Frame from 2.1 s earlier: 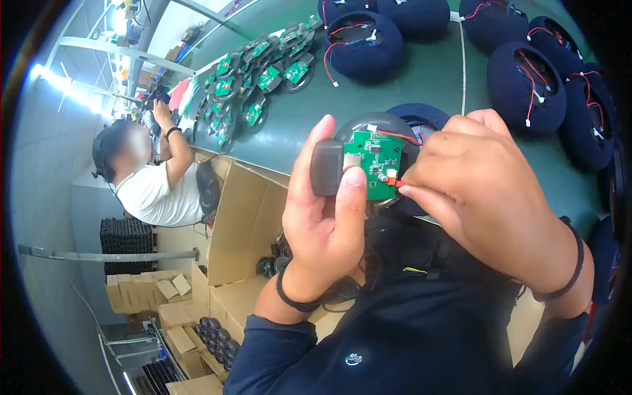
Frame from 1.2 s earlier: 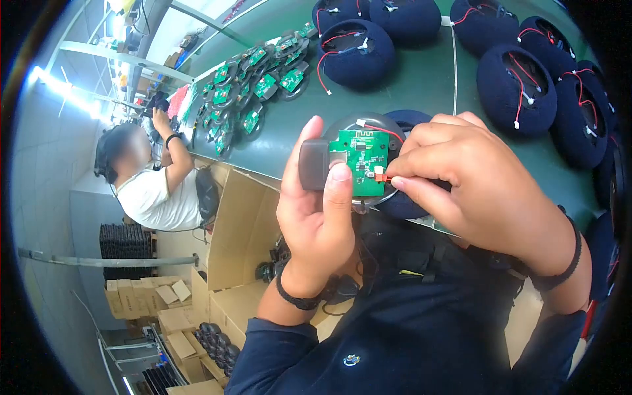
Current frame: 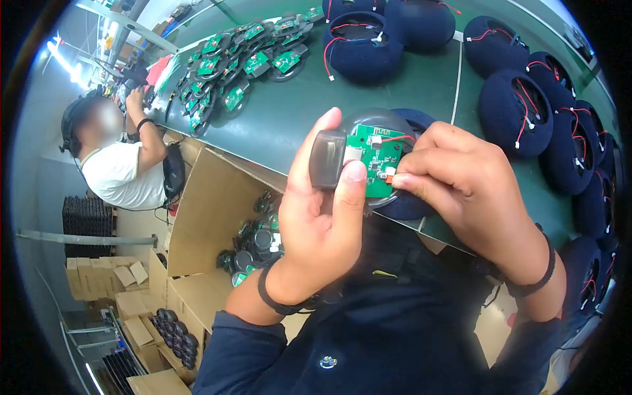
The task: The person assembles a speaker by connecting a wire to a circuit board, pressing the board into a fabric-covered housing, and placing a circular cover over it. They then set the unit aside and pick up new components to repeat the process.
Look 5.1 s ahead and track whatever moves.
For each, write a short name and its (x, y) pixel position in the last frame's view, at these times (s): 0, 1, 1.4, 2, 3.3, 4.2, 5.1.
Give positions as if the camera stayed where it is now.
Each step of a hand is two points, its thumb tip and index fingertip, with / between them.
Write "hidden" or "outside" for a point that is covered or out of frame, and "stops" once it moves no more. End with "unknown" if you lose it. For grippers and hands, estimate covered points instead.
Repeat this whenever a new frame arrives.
navy fabric speaker housing: (407, 168) (407, 168) (407, 168) (407, 168) (407, 168) (407, 168) (423, 169)
round plate with green circuit board: (373, 158) (363, 162) (362, 163) (360, 164) (377, 168) (416, 138) (417, 156)
black circular cover: hidden hidden hidden hidden hidden (416, 128) (419, 153)
left hand: (361, 170)/(327, 110) (343, 170)/(319, 121) (340, 174)/(319, 126) (336, 174)/(308, 125) (357, 176)/(337, 121) (358, 143)/(393, 135) (398, 113)/(389, 112)
right hand: (409, 184)/(408, 171) (409, 141)/(404, 111) (406, 164)/(403, 145) (405, 186)/(404, 173) (410, 185)/(417, 176) (427, 183)/(428, 113) (405, 214)/(417, 60)

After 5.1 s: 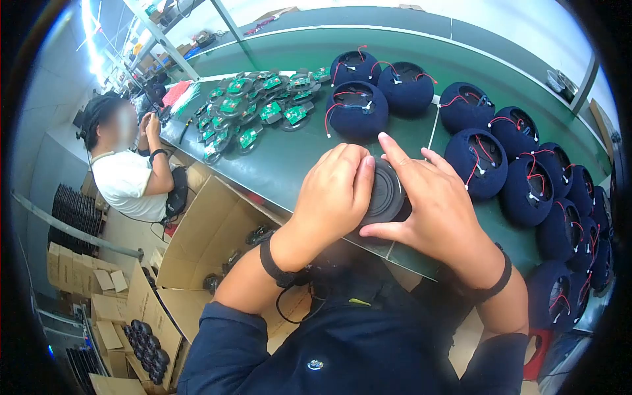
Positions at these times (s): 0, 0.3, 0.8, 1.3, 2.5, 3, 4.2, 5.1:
navy fabric speaker housing: (385, 202) (384, 199) (379, 200) (367, 210) (504, 69) (491, 82) (480, 89) (480, 89)
round plate with green circuit board: (380, 193) (387, 187) (376, 193) (365, 182) (509, 46) (491, 64) (486, 81) (486, 81)
black circular cover: (381, 191) (386, 188) (380, 191) (335, 189) (413, 51) hidden hidden hidden
navy fabric speaker housing: (357, 111) (357, 111) (357, 111) (357, 111) (357, 111) (357, 111) (361, 139) (384, 180)
round plate with green circuit board: hidden hidden hidden hidden hidden hidden (305, 170) (321, 190)
left hand: (370, 164)/(365, 163) (372, 175)/(369, 168) (368, 183)/(367, 172) (307, 174)/(308, 168) (413, 50)/(406, 47) (288, 88)/(280, 84) (322, 184)/(295, 163) (325, 173)/(324, 168)
right hand: (372, 234)/(380, 131) (374, 233)/(399, 114) (370, 232)/(392, 122) (384, 213)/(399, 154) (502, 88)/(509, 34) (481, 79)/(500, 60) (367, 174)/(369, 142) (405, 180)/(408, 165)

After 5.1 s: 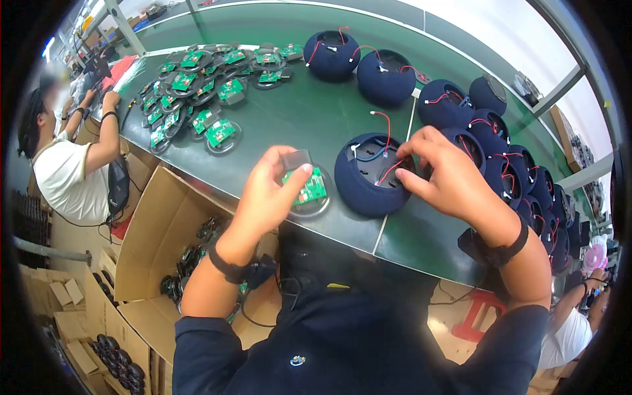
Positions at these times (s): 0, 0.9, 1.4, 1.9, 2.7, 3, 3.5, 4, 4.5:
round plate with green circuit board: (307, 188) (297, 172) (297, 172) (308, 170) (337, 168) (352, 166) (373, 167) (388, 168) (398, 167)
left hand: (310, 167)/(305, 160) (371, 170)/(377, 147) (304, 147)/(298, 125) (291, 157)/(281, 140) (329, 168)/(309, 132) (341, 168)/(323, 130) (363, 168)/(345, 127) (377, 175)/(356, 122) (381, 186)/(379, 130)
right hand: (403, 179)/(403, 163) (393, 179)/(395, 145) (399, 177)/(392, 155) (397, 177)/(394, 165) (392, 181)/(383, 158) (391, 187)/(386, 175) (400, 189)/(399, 177) (393, 196)/(396, 187) (399, 197)/(405, 189)

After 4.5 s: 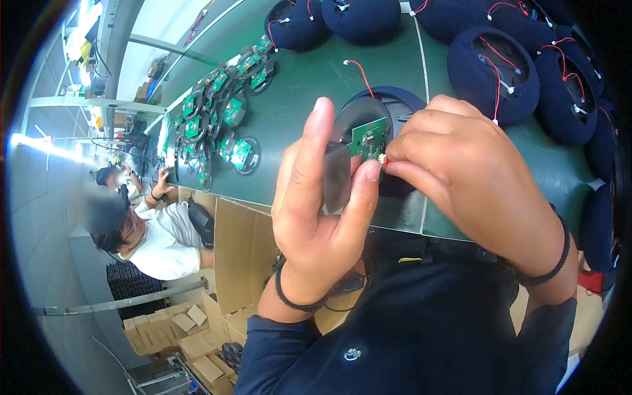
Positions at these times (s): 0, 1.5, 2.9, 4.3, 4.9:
round plate with green circuit board: (363, 143) (362, 137) (317, 153) (337, 142) (368, 112)
left hand: (365, 170)/(313, 108) (354, 144)/(303, 95) (306, 153)/(289, 122) (333, 148)/(306, 106) (346, 135)/(355, 91)
right hand: (400, 175)/(405, 160) (400, 154)/(400, 149) (363, 117)/(360, 117) (375, 153)/(382, 135) (381, 101)/(377, 94)

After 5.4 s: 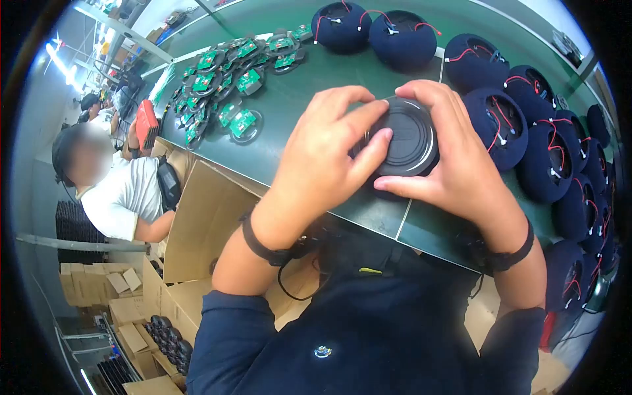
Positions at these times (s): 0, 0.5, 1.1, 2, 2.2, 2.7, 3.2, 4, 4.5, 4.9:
navy fabric speaker housing: (395, 158) (401, 157) (398, 154) (388, 152) (387, 147) (431, 100) (499, 19) (505, 33) stops
round plate with green circuit board: (400, 138) (401, 143) (397, 140) (391, 136) (386, 136) (448, 85) (491, 2) (506, 20) stops
black circular cover: (402, 135) (402, 140) (397, 138) (360, 110) outside outside (454, 27) stops
navy fabric speaker housing: (342, 28) (342, 28) (342, 28) (342, 28) (342, 28) (342, 28) (342, 28) (344, 25) (336, 112) (358, 145)
left hand: (381, 135)/(385, 107) (387, 116)/(379, 109) (385, 117)/(381, 106) (328, 124)/(328, 98) (360, 25)/(364, 12) outside outside (347, 41)/(332, 23) (323, 153)/(315, 124) (331, 162)/(316, 112)
right hand: (391, 177)/(404, 90) (388, 178)/(397, 81) (386, 176)/(399, 80) (386, 178)/(396, 98) (380, 179)/(382, 87) (441, 156)/(422, 37) (490, 22)/outside (434, 20)/(439, 13) (425, 173)/(417, 151) (395, 185)/(410, 134)

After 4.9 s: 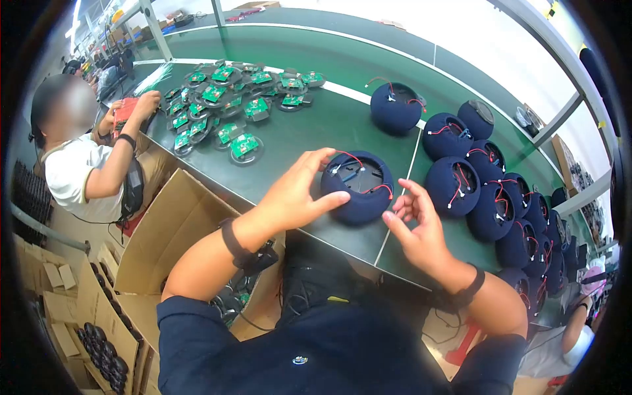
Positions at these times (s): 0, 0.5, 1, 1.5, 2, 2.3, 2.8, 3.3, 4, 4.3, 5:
navy fabric speaker housing: (357, 187) (369, 186) (369, 187) (365, 185) (363, 185) (362, 185) (364, 185) (361, 185) (373, 192) (374, 190) (384, 187)
round plate with green circuit board: (245, 147) (245, 147) (245, 147) (245, 147) (245, 147) (245, 147) (245, 147) (245, 147) (245, 147) (247, 147) (288, 184)
left hand: (338, 196)/(334, 153) (361, 172)/(359, 165) (364, 159)/(360, 156) (369, 158)/(362, 149) (365, 160)/(362, 147) (370, 160)/(362, 147) (327, 149)/(330, 155) (306, 184)/(301, 187) (268, 171)/(268, 168) (246, 154)/(234, 141) (295, 179)/(275, 155)
right hand: (384, 220)/(399, 183) (365, 214)/(387, 178) (365, 212)/(386, 177) (365, 216)/(386, 180) (363, 217)/(384, 184) (361, 217)/(382, 184) (368, 214)/(387, 180) (380, 200)/(377, 187) (384, 180)/(383, 168) (385, 182)/(387, 174) (389, 184)/(385, 178)

